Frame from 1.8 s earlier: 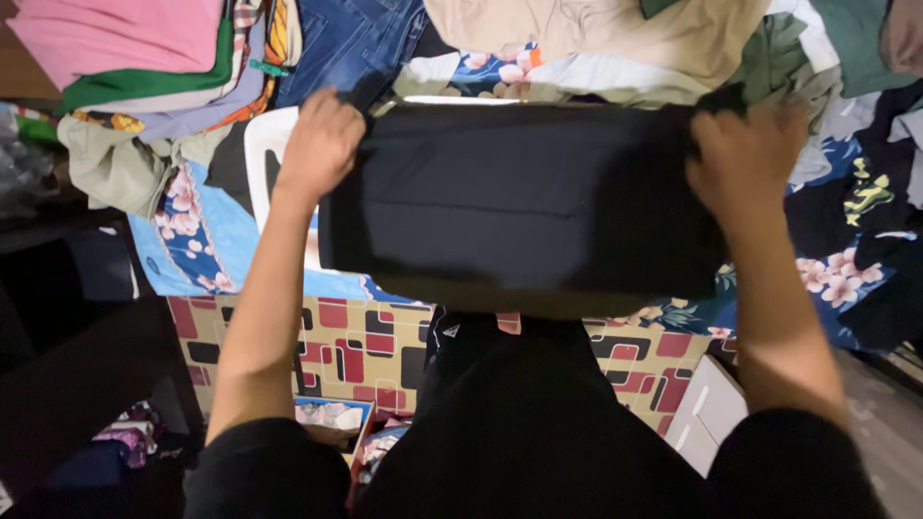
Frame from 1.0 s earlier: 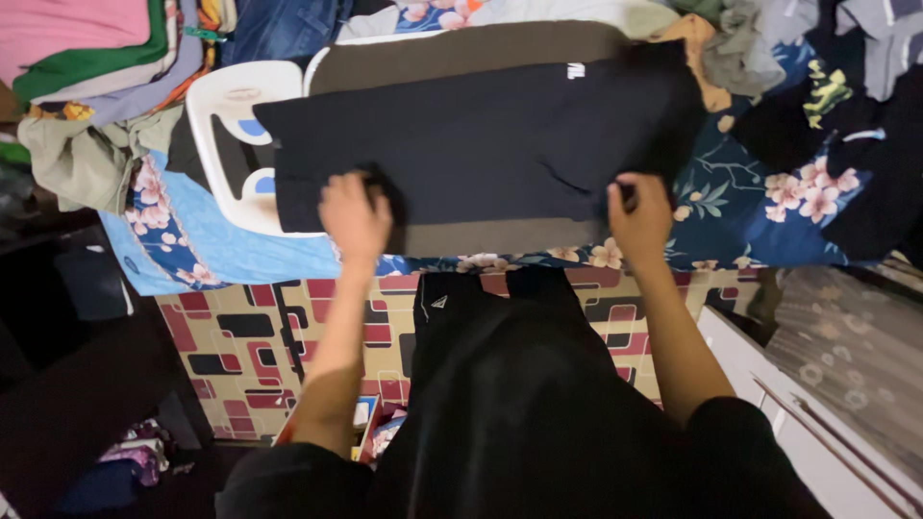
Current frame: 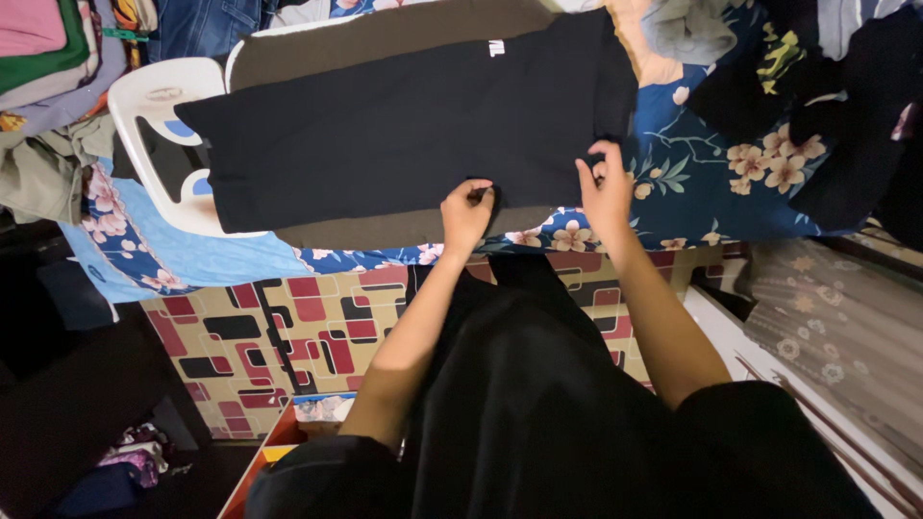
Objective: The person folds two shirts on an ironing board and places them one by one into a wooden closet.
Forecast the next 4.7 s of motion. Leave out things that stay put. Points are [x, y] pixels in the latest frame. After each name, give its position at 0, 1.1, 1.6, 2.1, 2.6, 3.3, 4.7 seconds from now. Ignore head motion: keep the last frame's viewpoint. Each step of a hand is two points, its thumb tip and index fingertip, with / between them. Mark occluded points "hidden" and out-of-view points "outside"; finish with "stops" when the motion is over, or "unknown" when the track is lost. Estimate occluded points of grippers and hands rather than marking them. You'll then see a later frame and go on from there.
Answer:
black T-shirt: [421, 133] [410, 120] [440, 104] [444, 102] [408, 120] [410, 117] [388, 91]
left hand: [488, 190]/[487, 180] [456, 135]/[443, 141] [441, 48]/[433, 34] [430, 51]/[418, 33] [212, 154]/[206, 156] [223, 164]/[208, 174] [238, 194]/[212, 197]
right hand: [581, 160]/[593, 152] [609, 107]/[623, 108] outside/[603, 19] [604, 4]/[623, 9] [449, 78]/[456, 62] [319, 149]/[319, 130] [191, 88]/[190, 81]

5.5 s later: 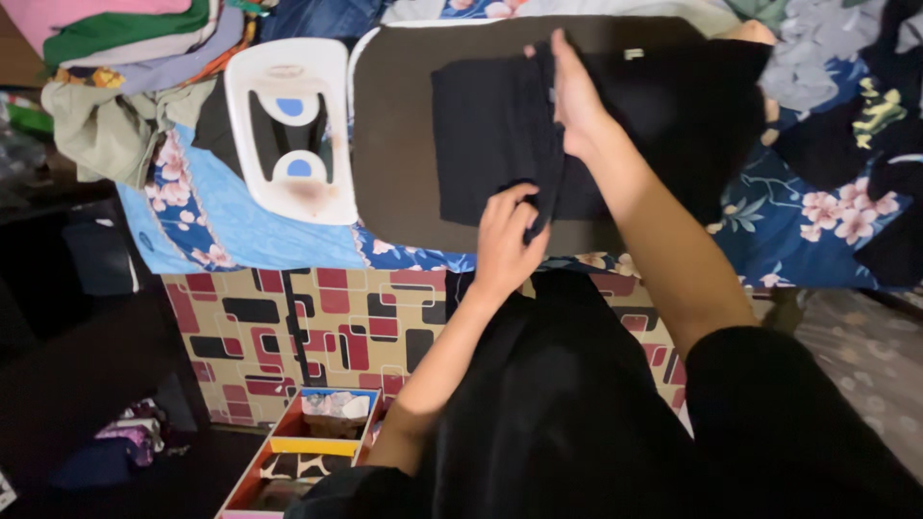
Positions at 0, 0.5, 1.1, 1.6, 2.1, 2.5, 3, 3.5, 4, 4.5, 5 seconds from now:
black T-shirt: [577, 166] [658, 137] [670, 136] [648, 139] [636, 143] [660, 139] [639, 138] [657, 130] [663, 124] [660, 115] [658, 115]
left hand: [540, 225]/[526, 222] [716, 240]/[716, 223] [701, 244]/[707, 219] [541, 229]/[544, 212] [524, 227]/[532, 218] [610, 193]/[617, 160] [580, 126]/[561, 86] [588, 81]/[579, 56] [568, 56]/[558, 50] [554, 48]/[545, 44] [582, 84]/[574, 44]
right hand: [546, 46]/[525, 47] [721, 90]/[712, 93] [757, 115]/[769, 93] [731, 157]/[799, 114] [720, 153]/[779, 121] [682, 162]/[704, 128] [660, 129]/[681, 77] [759, 40]/[764, 24] [752, 42]/[760, 42] [750, 44]/[763, 42] [725, 71]/[745, 34]

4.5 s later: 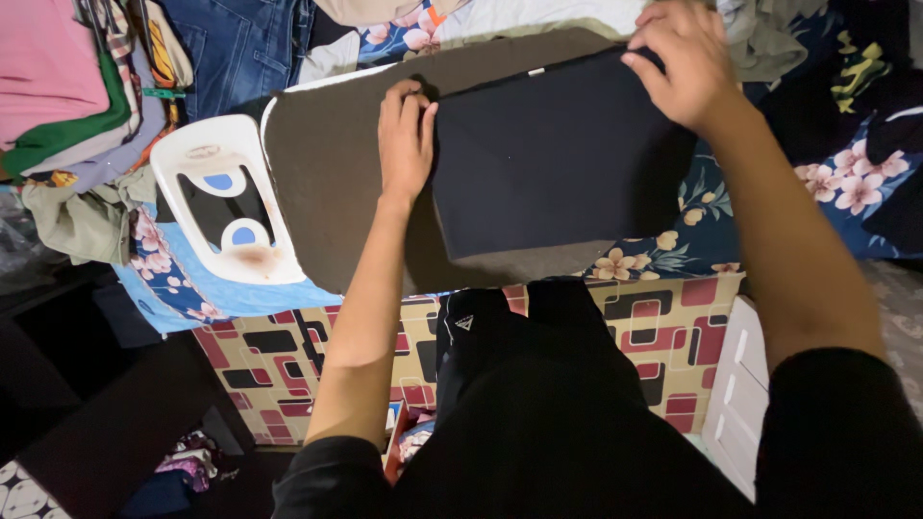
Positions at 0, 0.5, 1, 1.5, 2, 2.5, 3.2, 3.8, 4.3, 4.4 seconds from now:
black T-shirt: [555, 156] [552, 157] [562, 166] [571, 192] [762, 266] [543, 225] [532, 210] [541, 207] [547, 199] [544, 198]
left hand: [434, 109]/[425, 107] [470, 139]/[448, 105] [520, 236]/[509, 200] [480, 237]/[461, 239] [698, 451]/[699, 440] [538, 366]/[549, 358] [524, 323]/[496, 307] [506, 291]/[487, 289] [611, 69]/[599, 22] [595, 67]/[582, 39]
right hand: [634, 70]/[647, 66] [616, 99]/[625, 62] [575, 224]/[579, 188] [642, 229]/[657, 192] [711, 248]/[663, 221] [613, 176]/[572, 167] [622, 245]/[632, 255] [650, 224]/[658, 233] [607, 130]/[614, 141] [607, 134]/[613, 144]

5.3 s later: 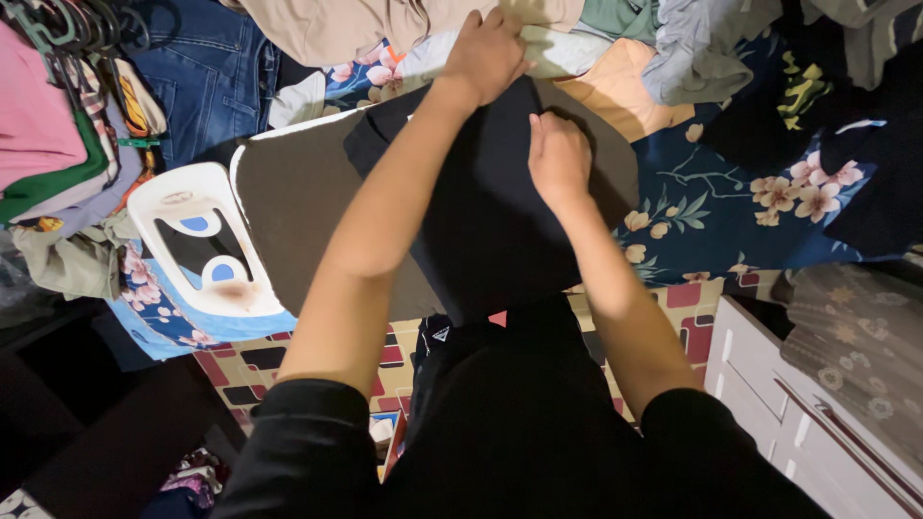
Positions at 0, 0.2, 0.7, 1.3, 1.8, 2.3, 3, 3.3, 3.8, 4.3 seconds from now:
black T-shirt: [487, 202] [482, 198] [485, 183] [472, 217] [503, 204] [488, 248] [222, 429] [118, 480] outside outside
left hand: [529, 71]/[513, 61] [503, 49]/[489, 23] [470, 257]/[449, 232] [495, 316]/[494, 292] [442, 205]/[406, 207] [426, 262]/[407, 239] [256, 457]/[245, 451] outside/[124, 514] outside outside
right hand: [531, 116]/[538, 131] [531, 125]/[542, 117] [434, 216]/[413, 186] [420, 140]/[407, 95] [540, 157]/[574, 138] [527, 234]/[533, 193] [233, 421]/[196, 390] [106, 447]/[74, 429] outside outside

